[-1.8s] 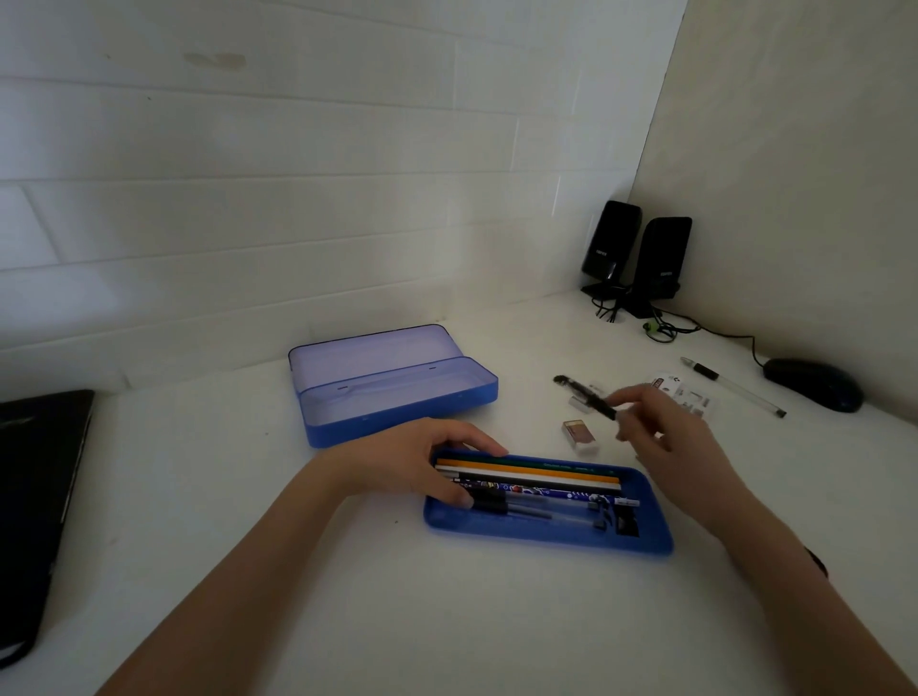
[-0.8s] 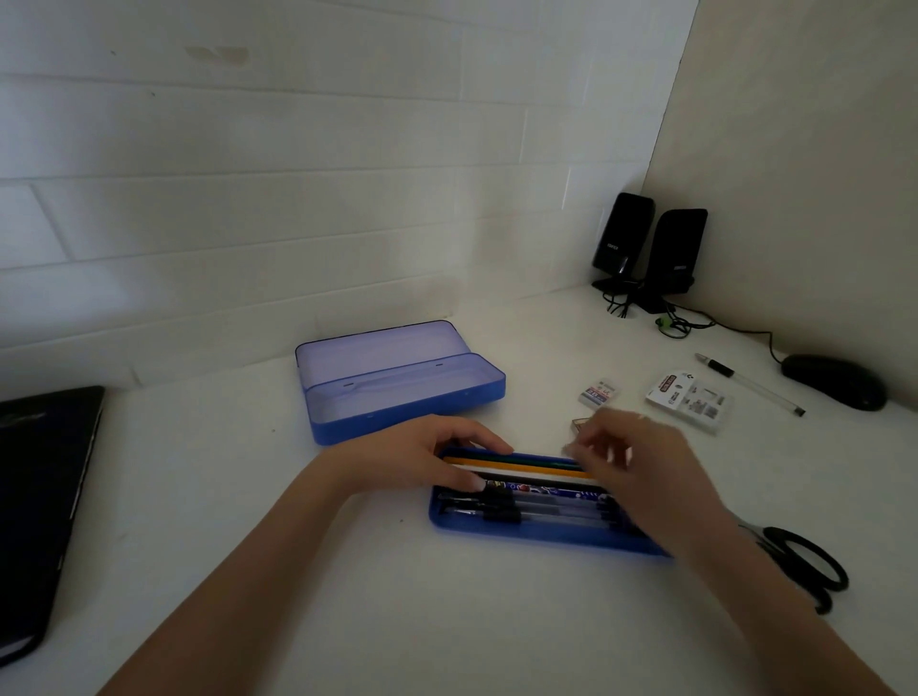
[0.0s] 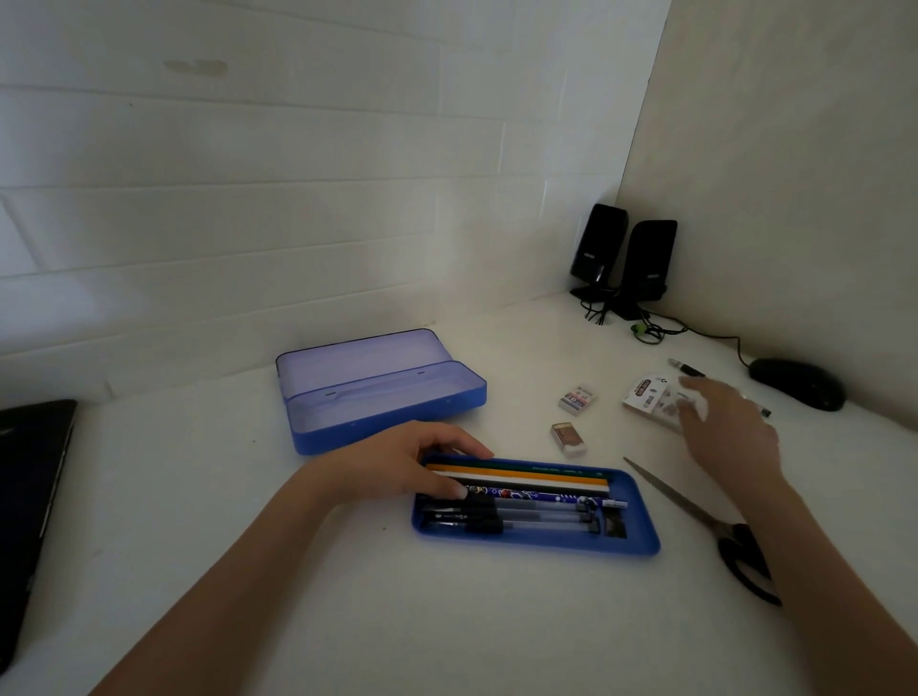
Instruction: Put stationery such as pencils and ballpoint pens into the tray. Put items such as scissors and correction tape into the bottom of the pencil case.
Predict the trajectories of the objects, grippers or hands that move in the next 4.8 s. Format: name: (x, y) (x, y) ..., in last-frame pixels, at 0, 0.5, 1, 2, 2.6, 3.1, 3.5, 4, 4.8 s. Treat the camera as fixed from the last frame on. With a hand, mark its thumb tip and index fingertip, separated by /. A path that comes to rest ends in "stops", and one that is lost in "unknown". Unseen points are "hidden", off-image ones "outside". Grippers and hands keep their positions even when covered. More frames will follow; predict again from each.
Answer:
blue stationery tray: (535, 504) (533, 503) (534, 503) (527, 504) (502, 487) (446, 409) (470, 401) hidden hidden
blue hinged pencil case: (380, 389) (380, 389) (380, 389) (380, 389) (382, 373) (381, 331) (407, 345) (451, 415) (450, 441)
clear pen with black grip: (703, 377) (696, 380) (672, 376) (496, 498) (496, 498) hidden hidden hidden hidden
left hand: (471, 489)/(494, 455) (465, 473)/(488, 450) (466, 476)/(488, 450) (443, 421)/(465, 417) (403, 399)/(411, 382) (395, 374)/(404, 360) (425, 394)/(433, 383) (436, 397)/(409, 428) (356, 405)/(364, 360)
right hand: (684, 399)/(680, 379) (719, 395)/(695, 380) (685, 388)/(674, 360) (529, 548)/(524, 530) (525, 525)/(531, 534) (466, 429)/(461, 432) (520, 362)/(500, 367) (539, 401)/(527, 390) (600, 406)/(572, 384)

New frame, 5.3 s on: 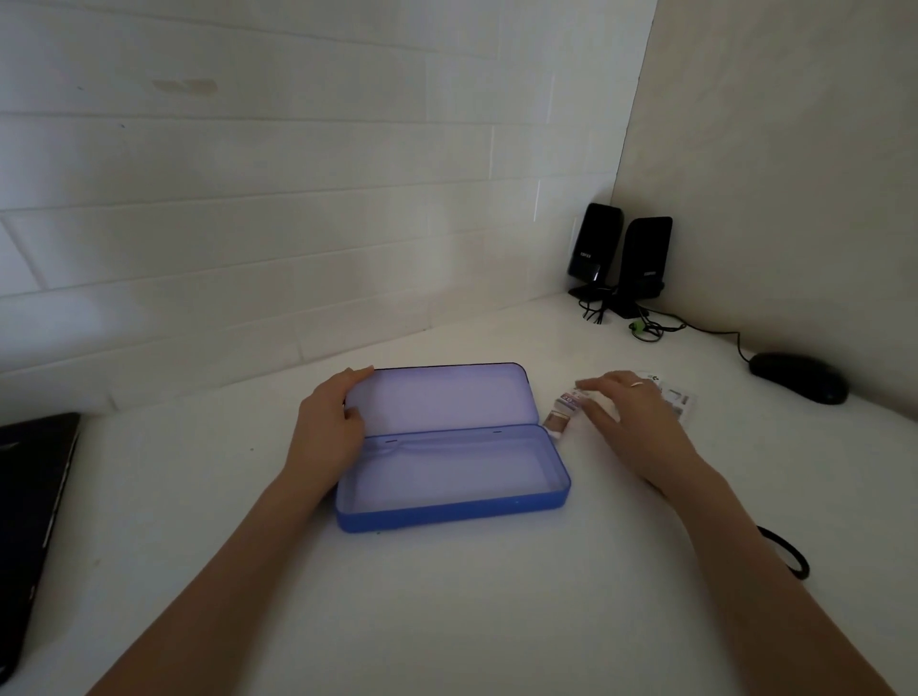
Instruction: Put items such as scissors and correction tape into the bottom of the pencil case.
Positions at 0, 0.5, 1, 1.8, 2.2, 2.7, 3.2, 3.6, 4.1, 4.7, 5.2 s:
blue hinged pencil case: (450, 445) (449, 445) (450, 445) (468, 447) stops
black-handled scissors: (777, 544) (777, 544) (696, 504) (514, 477) (477, 490) (465, 492) (468, 497) (469, 498) (469, 498) (469, 498) (477, 493)
white sticky note packet: (666, 397) (666, 397) (666, 397) (666, 397) (666, 397) (666, 397) (666, 397) (666, 397) (627, 400) (479, 407) (386, 483)
left hand: (340, 415)/(363, 368) (338, 413)/(367, 371) (340, 412)/(368, 371) (357, 416)/(380, 374) (354, 416)/(381, 374) (353, 418)/(383, 376) (354, 419)/(383, 377) (355, 418)/(386, 377) (355, 417)/(384, 379) (355, 418)/(386, 380) (361, 411)/(386, 376)
right hand: (586, 395)/(578, 382) (615, 410)/(627, 387) (615, 469)/(621, 471) (410, 477)/(406, 483) (480, 446)/(472, 447) (508, 474)/(479, 465) (506, 482)/(478, 469) (600, 392)/(598, 364) (605, 403)/(633, 374) (483, 443)/(485, 377) (415, 480)/(393, 446)

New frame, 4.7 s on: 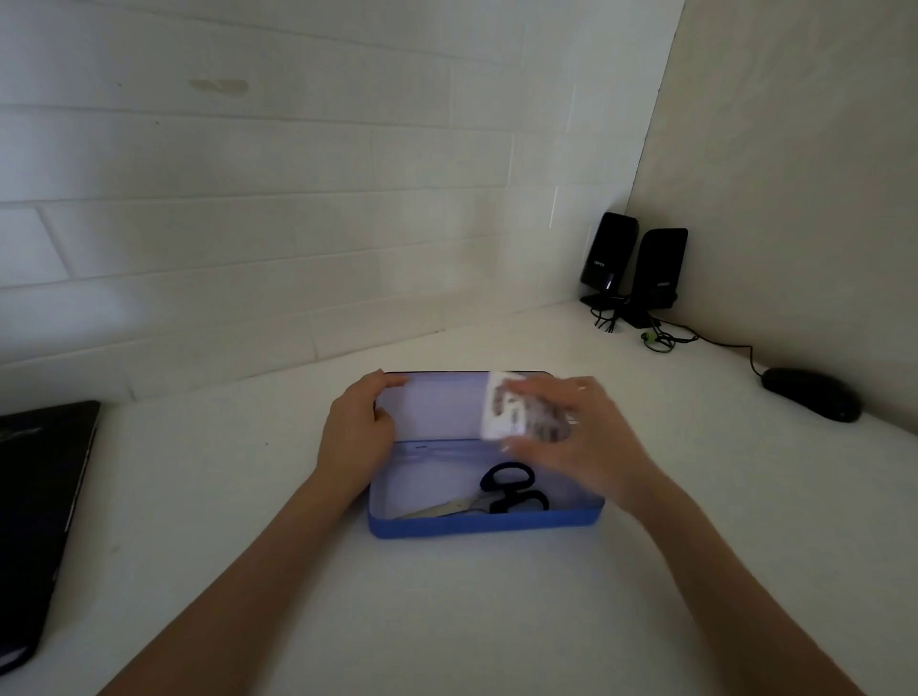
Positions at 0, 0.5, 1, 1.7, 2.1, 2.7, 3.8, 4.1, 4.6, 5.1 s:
black-handled scissors: (482, 501) (489, 496) (497, 491) (499, 495) stops
white sticky note packet: (522, 409) (418, 480) (429, 487) (423, 487) (422, 490) (425, 481) (427, 482) stops
left hand: (370, 416)/(401, 380) (376, 410)/(401, 376) (465, 466)/(468, 415) (446, 501)/(478, 448) (461, 479)/(470, 473) (413, 420)/(445, 412) (407, 446)/(422, 445) (403, 445)/(424, 443) (438, 490)/(462, 445) (431, 511)/(475, 467)
right hand: (498, 445)/(502, 380) (429, 480)/(408, 445) (499, 504)/(485, 480) (522, 495)/(496, 475) (522, 495)/(497, 476) (516, 495)/(491, 476) stops

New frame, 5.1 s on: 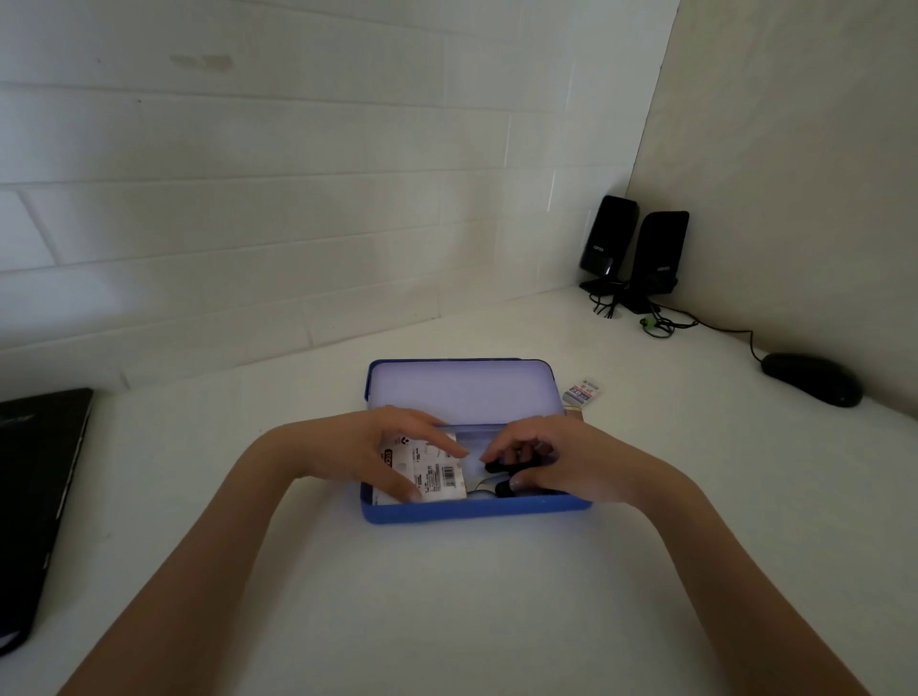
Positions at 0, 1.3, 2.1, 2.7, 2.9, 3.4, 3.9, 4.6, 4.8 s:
black-handled scissors: (488, 484) (492, 483) (492, 483) (492, 483) (492, 483) (492, 483) (492, 483) (513, 479) (516, 478)
white sticky note packet: (420, 469) (416, 471) (418, 469) (416, 468) (416, 468) (417, 468) (421, 471) (392, 440) (392, 440)
white eraser with printed sleeve: (581, 393) hidden (589, 396) (561, 444) (566, 474) (562, 464) (573, 473) stops
left hand: (425, 497)/(469, 453) (439, 429)/(471, 415) (419, 399)/(446, 403) (419, 401)/(442, 410) (418, 401)/(443, 411) (418, 403)/(444, 413) (446, 416)/(458, 415) (511, 473)/(521, 472) (508, 470)/(510, 478)
right hand: (507, 482)/(483, 461) (542, 414)/(524, 413) (581, 400)/(577, 396) (559, 464)/(525, 419) (571, 473)/(529, 441) (536, 482)/(535, 448) (610, 396)/(584, 376) (574, 429)/(563, 406) (576, 422)/(572, 406)

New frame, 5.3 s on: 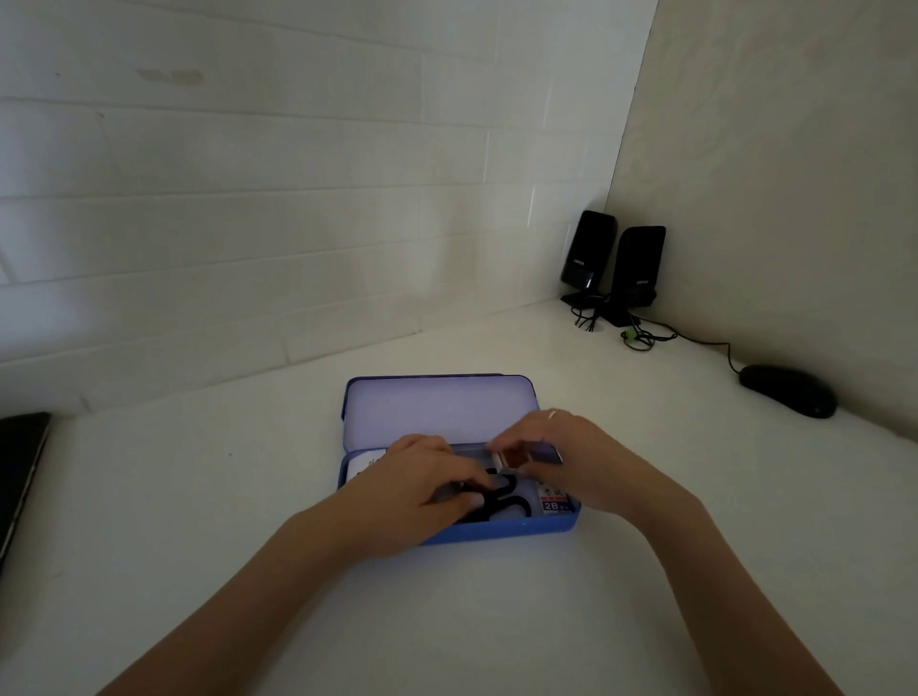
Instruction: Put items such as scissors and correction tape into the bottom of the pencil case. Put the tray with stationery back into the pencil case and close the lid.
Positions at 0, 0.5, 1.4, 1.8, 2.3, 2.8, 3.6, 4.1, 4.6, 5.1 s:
blue stationery tray: hidden hidden hidden hidden hidden hidden hidden (385, 401) (389, 379) (417, 358)
blue hinged pencil case: (452, 458) (452, 458) (452, 458) (452, 458) (452, 458) (452, 458) (456, 457) (527, 452) (530, 446) (483, 436)
black-handled scissors: (489, 501) (488, 499) (487, 500) (477, 504) (477, 504) (474, 502) (564, 493) stops
eraser with brown sleeve: (512, 458) (529, 459) (532, 460) (529, 460) (524, 458) (553, 454) (596, 448) stops
left hand: (484, 492)/(502, 482) (485, 497)/(509, 474) (484, 494)/(503, 477) (474, 475)/(500, 463) (353, 392)/(361, 379) (389, 405)/(369, 367) (342, 421)/(343, 364) (390, 449)/(352, 366) (386, 413)/(346, 382) (392, 398)/(369, 348)
right hand: (514, 463)/(486, 446) (528, 446)/(519, 440) (517, 469)/(511, 442) (516, 459)/(509, 437) (510, 440)/(501, 426) (449, 502)/(439, 504) (531, 445)/(553, 440) (604, 433)/(610, 442) (612, 429)/(613, 439) (562, 422)/(564, 434)

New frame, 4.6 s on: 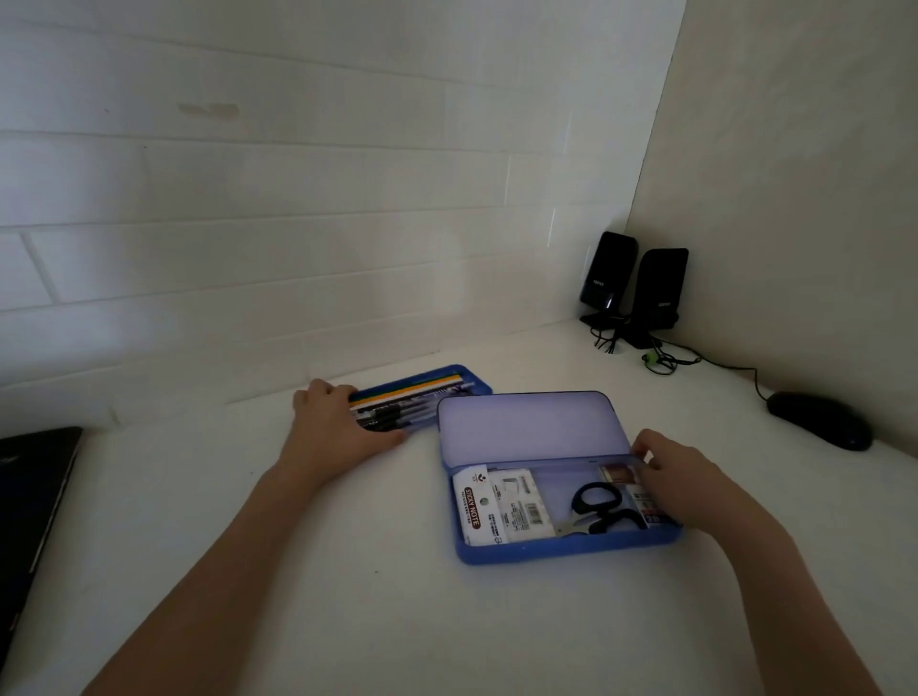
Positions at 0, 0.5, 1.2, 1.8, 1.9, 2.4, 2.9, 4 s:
blue stationery tray: (409, 402) (437, 383) (489, 474) (486, 481) (487, 481) (483, 491) stops
blue hinged pencil case: (549, 472) (501, 461) (482, 458) (482, 458) (483, 458) (484, 456) (484, 456) (476, 473)
left hand: (405, 435)/(365, 402) (412, 422)/(389, 370) (447, 516)/(436, 442) (406, 526)/(435, 438) (386, 516)/(422, 436) (389, 466)/(376, 482) (389, 466)/(384, 483) (383, 461)/(371, 460)
right hand: (634, 457)/(635, 467) (582, 449)/(585, 461) (569, 428)/(572, 438) (566, 434)/(567, 439) (565, 431)/(566, 439) (571, 432)/(573, 446) (568, 429)/(574, 452) (569, 489)/(578, 477)

